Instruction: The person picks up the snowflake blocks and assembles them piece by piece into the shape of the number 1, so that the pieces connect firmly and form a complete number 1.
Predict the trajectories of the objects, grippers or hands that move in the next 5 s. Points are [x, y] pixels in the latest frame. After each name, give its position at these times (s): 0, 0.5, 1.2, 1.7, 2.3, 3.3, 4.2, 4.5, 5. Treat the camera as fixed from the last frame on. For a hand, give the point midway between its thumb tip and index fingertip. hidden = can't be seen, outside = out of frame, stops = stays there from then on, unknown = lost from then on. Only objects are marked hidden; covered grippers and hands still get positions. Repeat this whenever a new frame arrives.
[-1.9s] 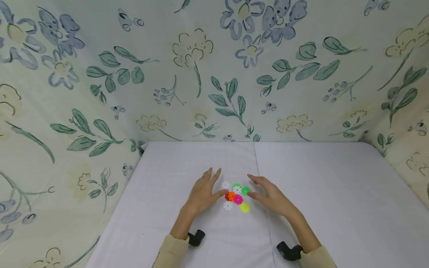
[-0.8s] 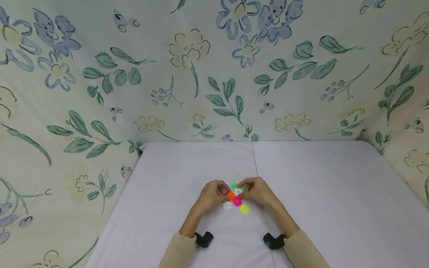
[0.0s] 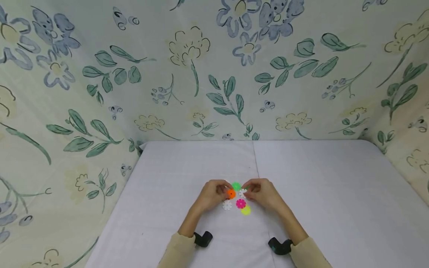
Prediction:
orange snowflake block: [231, 194] [231, 186] [232, 182] [232, 181] [231, 180] [230, 182] [221, 181] stops
white snowflake block: [242, 194] [239, 185] [240, 181] [239, 181] [238, 180] [237, 181] [229, 181] stops
left hand: [234, 193] [232, 186] [234, 183] [234, 183] [234, 181] [239, 183] [234, 182] stops
right hand: [247, 192] [245, 184] [245, 181] [244, 181] [243, 181] [243, 181] [254, 184] [252, 186] [251, 187]

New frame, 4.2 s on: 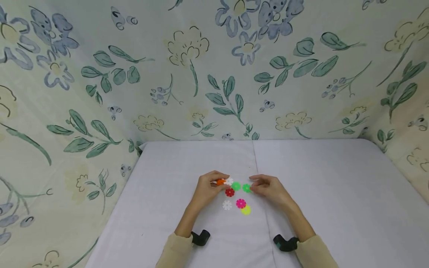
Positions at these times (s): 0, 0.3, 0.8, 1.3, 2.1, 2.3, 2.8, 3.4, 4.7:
green snowflake block: [247, 188] [247, 188] [247, 188] [246, 190] [244, 189] [244, 190] [243, 182] [240, 181] [238, 183]
right hand: [254, 184] [252, 186] [251, 187] [251, 191] [251, 189] [251, 189] [249, 182] [246, 182] [244, 184]

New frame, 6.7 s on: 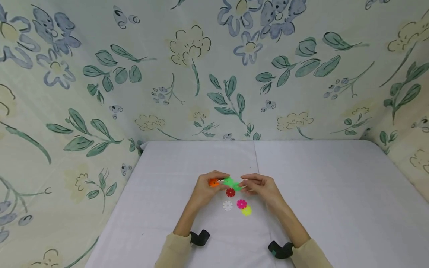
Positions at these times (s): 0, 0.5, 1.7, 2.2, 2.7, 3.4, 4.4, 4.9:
right hand: [247, 180] [244, 184] [241, 191] [245, 186] [245, 182] [244, 182] stops

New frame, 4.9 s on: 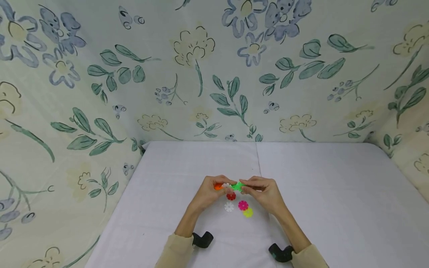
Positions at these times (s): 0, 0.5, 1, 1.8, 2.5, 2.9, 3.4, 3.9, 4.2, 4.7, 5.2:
green snowflake block: [234, 187] [233, 184] [231, 186] [227, 186] stops
pink snowflake block: [243, 205] [243, 205] [243, 205] [243, 205] [243, 206] [242, 203] [241, 191] [243, 187] stops
right hand: [245, 187] [244, 185] [244, 184] [247, 187] [247, 206] [247, 205] [248, 193] [248, 187] stops

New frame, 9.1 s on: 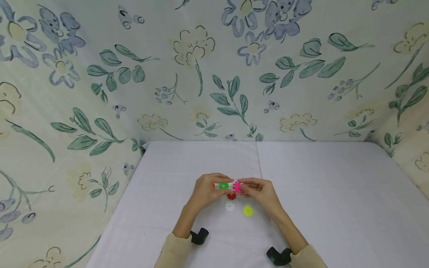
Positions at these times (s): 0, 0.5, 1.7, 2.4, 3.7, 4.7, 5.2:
yellow snowflake block: [248, 211] [248, 211] [248, 211] [247, 211] [244, 188] [240, 187] [239, 188]
right hand: [243, 185] [243, 185] [254, 204] [251, 211] [249, 188] stops

